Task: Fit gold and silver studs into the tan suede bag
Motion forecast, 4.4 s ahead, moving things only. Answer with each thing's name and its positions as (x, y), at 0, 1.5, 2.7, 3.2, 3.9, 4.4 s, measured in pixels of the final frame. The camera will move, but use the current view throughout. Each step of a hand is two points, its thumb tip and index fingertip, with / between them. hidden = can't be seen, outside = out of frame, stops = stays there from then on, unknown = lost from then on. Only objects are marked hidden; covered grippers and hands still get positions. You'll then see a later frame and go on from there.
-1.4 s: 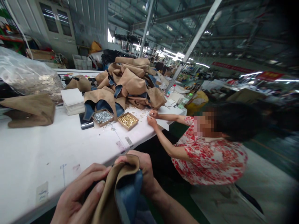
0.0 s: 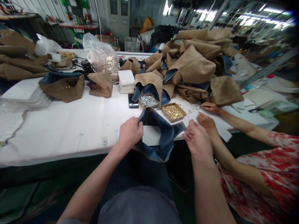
tan suede bag with blue lining: (154, 136) (155, 142) (158, 132) (156, 128) (154, 129) (153, 129)
left hand: (140, 123)/(140, 125) (150, 143)/(153, 142) (149, 130)/(138, 133) (145, 121)/(145, 112) (133, 120)/(133, 118) (133, 120)/(133, 119)
right hand: (188, 120)/(190, 127) (169, 126)/(170, 124) (162, 126)/(164, 123) (149, 126)/(148, 130) (148, 132)/(147, 134) (148, 134)/(147, 135)

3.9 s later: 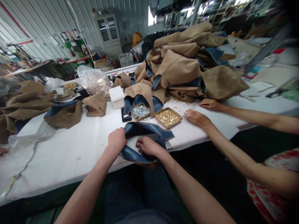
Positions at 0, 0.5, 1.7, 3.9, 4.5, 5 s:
tan suede bag with blue lining: (145, 142) (143, 142) (141, 144) (137, 148) stops
left hand: (121, 137)/(122, 134) (121, 137)/(123, 135) (125, 142)/(123, 140) (129, 141)/(125, 141) (127, 142)/(124, 141) (123, 145)/(124, 142)
right hand: (140, 146)/(138, 148) (140, 148)/(138, 149) (138, 145)/(136, 149) (125, 143)/(129, 141) (125, 142)/(128, 141) (126, 144)/(126, 143)

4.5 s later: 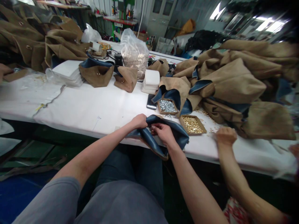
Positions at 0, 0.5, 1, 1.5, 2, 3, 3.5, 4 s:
tan suede bag with blue lining: (160, 136) (159, 136) (160, 135) (158, 136) (162, 144) (152, 154) (156, 147) (157, 148)
left hand: (148, 126)/(145, 124) (145, 127)/(146, 125) (145, 127)/(146, 126) (149, 129)/(145, 125) (148, 128)/(151, 125) (143, 143)/(148, 139) (146, 140)/(155, 134) (145, 146)/(154, 141)
right hand: (150, 126)/(151, 126) (148, 128)/(148, 126) (147, 128)/(148, 127) (149, 128)/(149, 127) (161, 125)/(159, 117) (144, 156)/(149, 141) (158, 147)/(156, 145) (158, 149)/(156, 150)

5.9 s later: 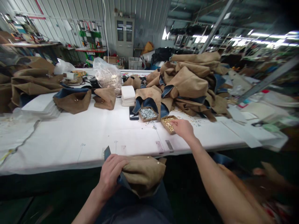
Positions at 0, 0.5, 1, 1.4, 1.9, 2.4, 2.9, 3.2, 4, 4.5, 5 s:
tan suede bag with blue lining: (142, 174) (146, 173) (150, 170) (146, 174) (148, 176) (150, 178) (150, 181) (148, 175) stops
small gold stud: hidden hidden (147, 144) (141, 160) (142, 161) (143, 162) (143, 165) (146, 160) (144, 160) hidden hidden
left hand: (128, 175)/(130, 163) (135, 172)/(139, 165) (139, 170)/(144, 164) (140, 171)/(141, 164) (142, 170)/(142, 164) (144, 171)/(143, 164) (141, 169)/(142, 165) (144, 167)/(145, 161) (141, 165)/(142, 161) (136, 163)/(139, 160) (136, 162)/(135, 144)
right hand: (171, 123)/(170, 123) (174, 125)/(175, 126) (148, 144)/(147, 144) (144, 160)/(138, 161) (146, 161)/(141, 162) (148, 162)/(141, 161) (148, 167)/(141, 166) (151, 160)/(142, 159) (149, 166)/(142, 162) (141, 198)/(139, 161) (146, 159)/(147, 159)

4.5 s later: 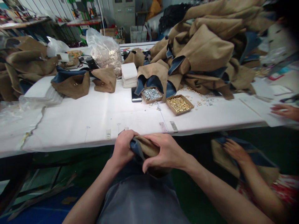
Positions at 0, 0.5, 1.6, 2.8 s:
tan suede bag with blue lining: (149, 154) (147, 154) (143, 151) (139, 142)
left hand: (137, 143)/(139, 140) (137, 142)/(135, 125) (137, 138)/(132, 134) (134, 124)/(130, 121)
right hand: (140, 173)/(139, 141) (147, 139)/(148, 139) (139, 130)/(138, 132) (137, 126)/(137, 126)

